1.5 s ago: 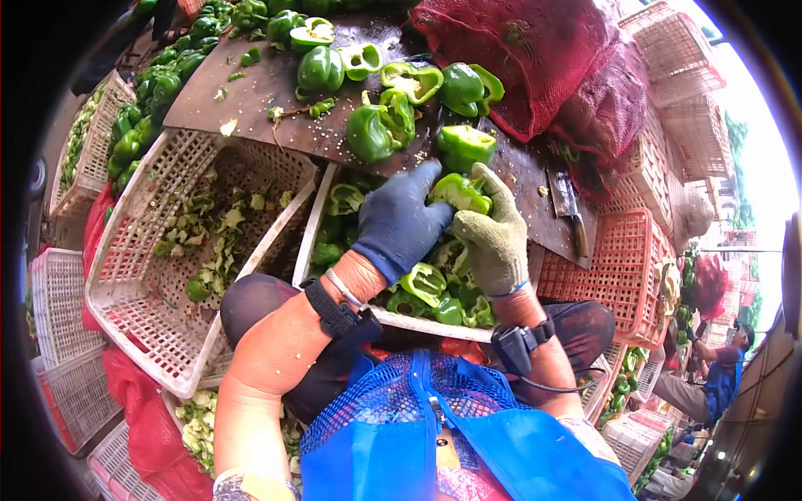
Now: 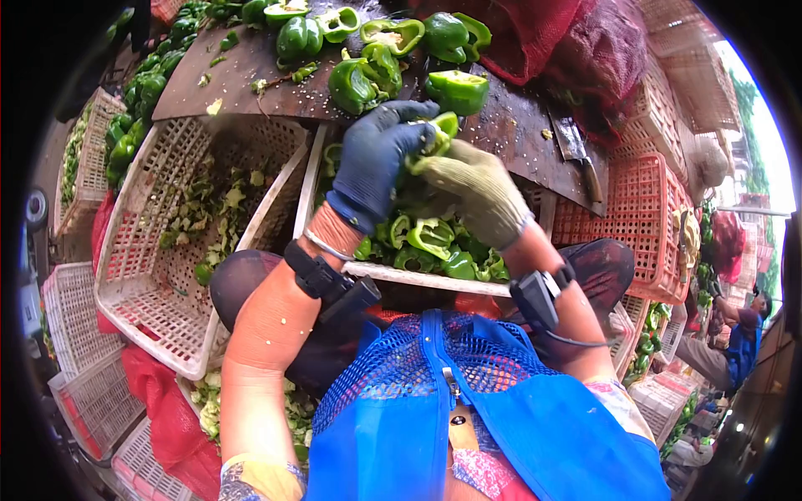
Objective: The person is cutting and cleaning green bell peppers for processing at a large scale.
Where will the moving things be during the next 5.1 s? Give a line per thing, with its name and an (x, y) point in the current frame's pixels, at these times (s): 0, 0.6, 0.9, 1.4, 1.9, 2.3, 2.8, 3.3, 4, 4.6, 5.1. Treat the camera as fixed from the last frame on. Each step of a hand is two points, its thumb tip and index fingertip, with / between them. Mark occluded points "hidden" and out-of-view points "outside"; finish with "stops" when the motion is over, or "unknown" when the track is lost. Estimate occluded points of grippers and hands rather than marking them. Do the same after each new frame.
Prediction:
small green pepper half: (432, 135) (458, 196) hidden hidden hidden hidden hidden hidden hidden hidden hidden
thick green pepper half: (457, 90) (457, 90) (451, 92) (470, 135) (468, 164) (444, 172) hidden hidden hidden hidden hidden
split green pepper with stem: (365, 79) (365, 79) (365, 79) (365, 79) (365, 79) (365, 79) (365, 79) (373, 83) (412, 102) (364, 104) (316, 58)
left hand: (426, 131)/(430, 113) (240, 119)/(237, 89) (321, 92)/(311, 76) (462, 143)/(452, 102) (467, 169)/(465, 127) (437, 142)/(429, 129) (169, 125)/(137, 108) (355, 86)/(353, 72) (378, 94)/(391, 71) (314, 111)/(322, 62) (294, 92)/(258, 59)
right hand: (424, 165)/(413, 156) (461, 193)/(468, 168) (469, 79)/(469, 78) (487, 146)/(481, 115) (461, 168)/(466, 137) (454, 176)/(447, 145) (412, 175)/(421, 129) (388, 68)/(389, 53) (448, 80)/(418, 82) (376, 104)/(359, 92) (310, 124)/(303, 85)

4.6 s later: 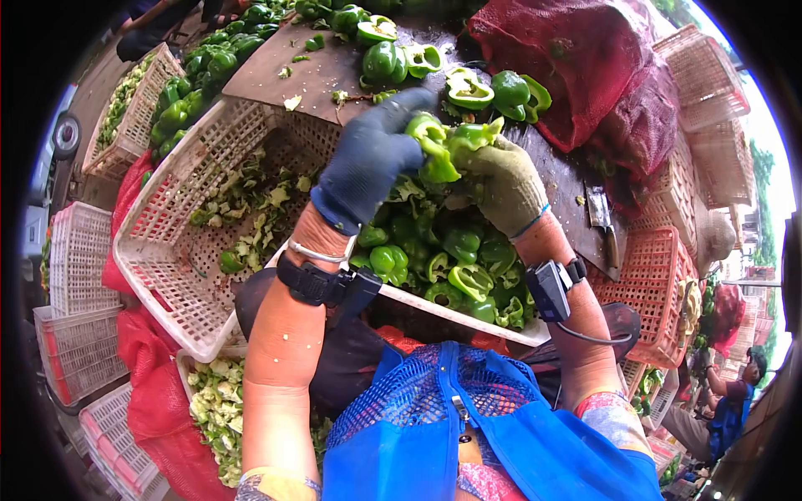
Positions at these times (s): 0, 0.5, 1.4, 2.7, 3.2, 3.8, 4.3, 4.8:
split green pepper with stem: (449, 144) (415, 90) (439, 137) (436, 136) (453, 244) hidden hidden hidden
open green pepper half: (469, 89) (469, 89) (469, 89) (469, 89) (469, 89) (471, 153) (491, 230) (499, 250)
left hand: (423, 140)/(432, 99) (405, 117)/(373, 74) (414, 154)/(419, 131) (262, 126)/(260, 107) (380, 120)/(376, 97) (474, 146)/(460, 128) (473, 222)/(471, 193) (281, 99)/(266, 82)
right hand: (468, 149)/(452, 133) (411, 149)/(409, 113) (457, 155)/(432, 139) (518, 243)/(515, 210) (455, 175)/(447, 157) (502, 161)/(506, 129) (489, 213)/(484, 198) (505, 238)/(515, 207)

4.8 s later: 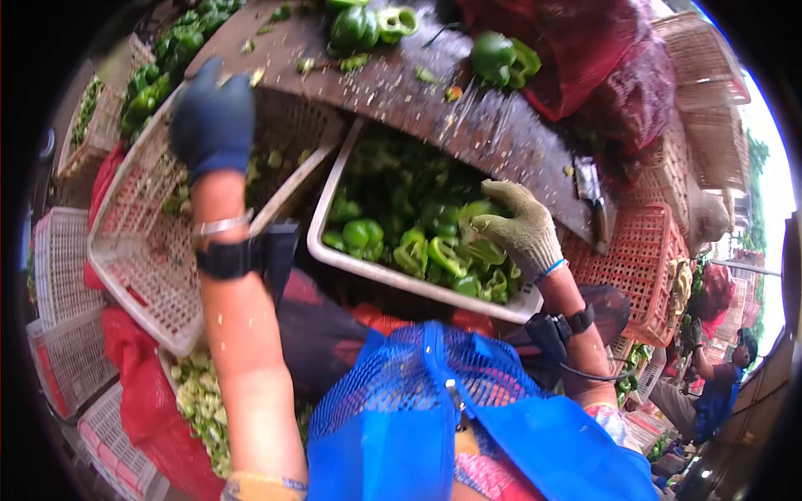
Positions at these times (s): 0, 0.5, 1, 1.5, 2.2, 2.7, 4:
large green pepper half: (494, 58) (478, 56) (484, 86) (485, 143) (415, 126) (461, 202) (446, 222)
hollow green pepper half: (524, 63) (524, 63) (524, 72) (500, 82) stops
left hand: (236, 74)/(221, 58) (413, 86)/(392, 60) (454, 73)/(434, 62) (473, 135)/(465, 78) (401, 106)/(393, 97) (464, 179)/(459, 157) (442, 180)/(441, 163)
right hand: (486, 211)/(497, 178) (460, 73)/(473, 71) (497, 125)/(490, 109) (494, 155)/(482, 121) (452, 229)/(450, 198) (463, 216)/(453, 173) (450, 230)/(438, 197)

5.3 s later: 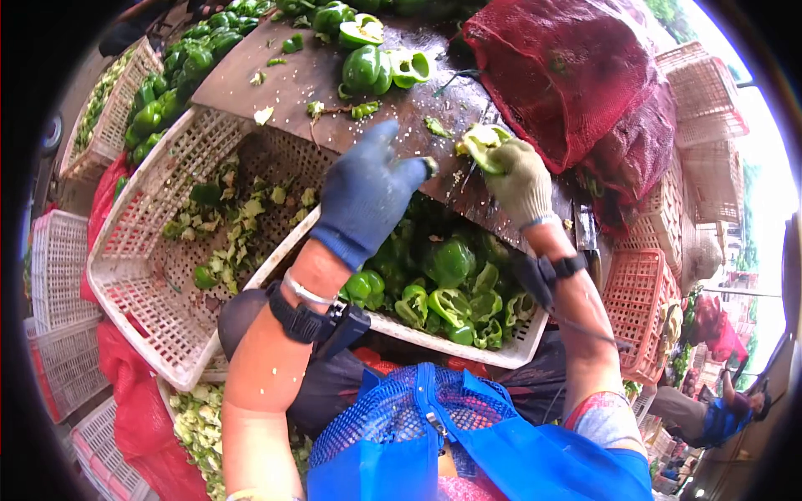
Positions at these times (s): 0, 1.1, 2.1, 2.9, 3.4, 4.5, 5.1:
hollow green pepper half: (484, 147) (462, 254) hidden hidden hidden hidden hidden
lobed green pepper half: (411, 68) (411, 68) (465, 77) (435, 319) hidden hidden hidden
glossy dark green pepper half: (367, 70) (367, 70) (367, 70) (367, 70) (367, 70) (368, 67) (448, 153)
left hand: (414, 166)/(395, 128) (447, 258)/(446, 238) (366, 132)/(354, 102) (434, 213)/(427, 207) (351, 140)/(336, 103) (307, 118)/(299, 95) (402, 163)/(393, 130)
right hand: (490, 167)/(491, 157) (457, 277)/(452, 237) (474, 78)/(473, 76) (451, 321)/(446, 312) (500, 276)/(508, 267) (354, 82)/(384, 54) (497, 143)/(438, 123)

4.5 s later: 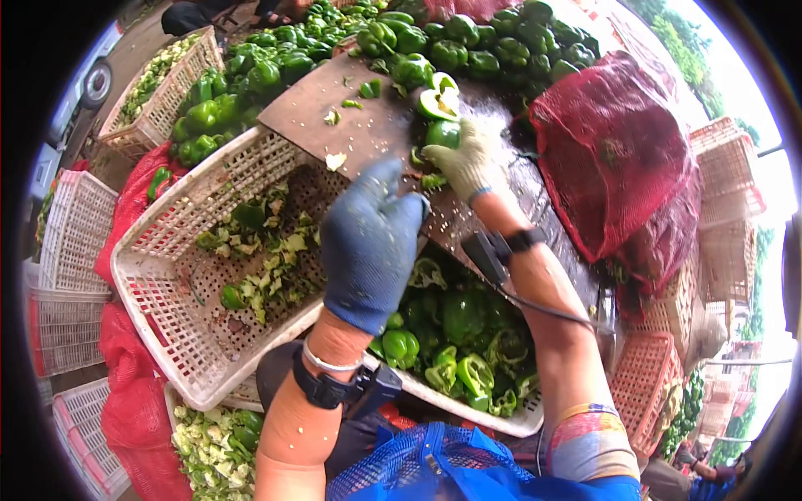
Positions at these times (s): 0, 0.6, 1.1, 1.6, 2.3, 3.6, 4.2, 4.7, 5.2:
glossy dark green pepper half: (442, 135) (514, 245) (495, 301) (504, 298) hidden hidden hidden hidden hidden
green pepper half with white core: (439, 100) (439, 100) (439, 100) (439, 100) (431, 85) (507, 244) (500, 280) hidden hidden
left hand: (406, 197)/(398, 166) (486, 261)/(484, 229) (491, 288)/(480, 279) (301, 157)/(269, 138) (344, 177)/(308, 134) (495, 259)/(481, 252) (483, 268)/(471, 261) (345, 170)/(305, 136) (511, 257)/(512, 232)
right hand: (432, 152)/(462, 127) (564, 254)/(515, 222) (506, 304)/(486, 272) (492, 325)/(512, 275) (417, 81)/(429, 58) (504, 281)/(514, 244) (500, 307)/(509, 277) (566, 290)/(594, 264) (610, 291)/(566, 271)

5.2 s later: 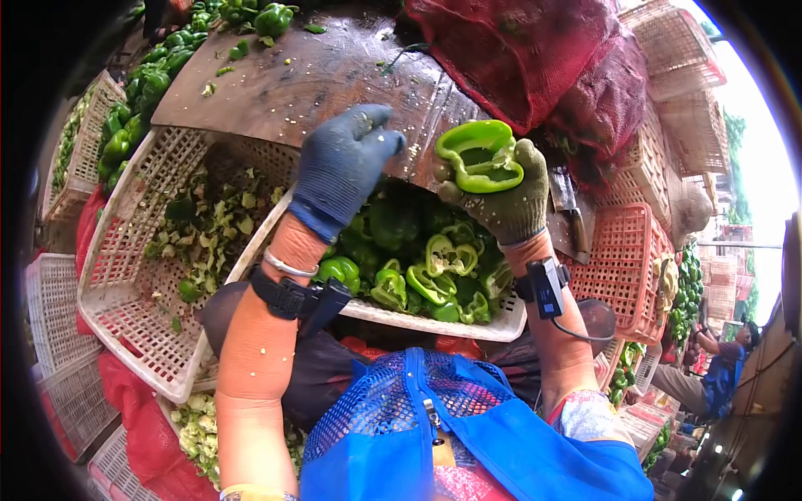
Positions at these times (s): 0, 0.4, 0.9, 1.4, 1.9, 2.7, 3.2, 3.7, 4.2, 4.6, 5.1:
short green pepper half: (480, 157) (385, 279) hidden hidden hidden hidden hidden hidden hidden hidden hidden
red mesh sack of peppers: (514, 56) (514, 56) (506, 18) outside (515, 33) (537, 5) outside (531, 1) outside (528, 1) (478, 59)
left hand: (387, 134)/(384, 111) (347, 132)/(337, 109) (357, 185)/(355, 161) (369, 147)/(360, 117) (431, 100)/(384, 63) (482, 152)/(434, 129) (499, 125)/(463, 133) outside/(488, 2) (564, 69)/(505, 50) (395, 25)/(428, 46) (374, 101)/(397, 109)
right hand: (528, 141)/(465, 133) (505, 120)/(521, 110) (539, 71)/(540, 73) (564, 78)/(557, 89) (494, 151)/(490, 158) (617, 36)/(618, 30) outside (592, 37)/(556, 33) outside (665, 76)/(644, 71) (651, 142)/(605, 139)

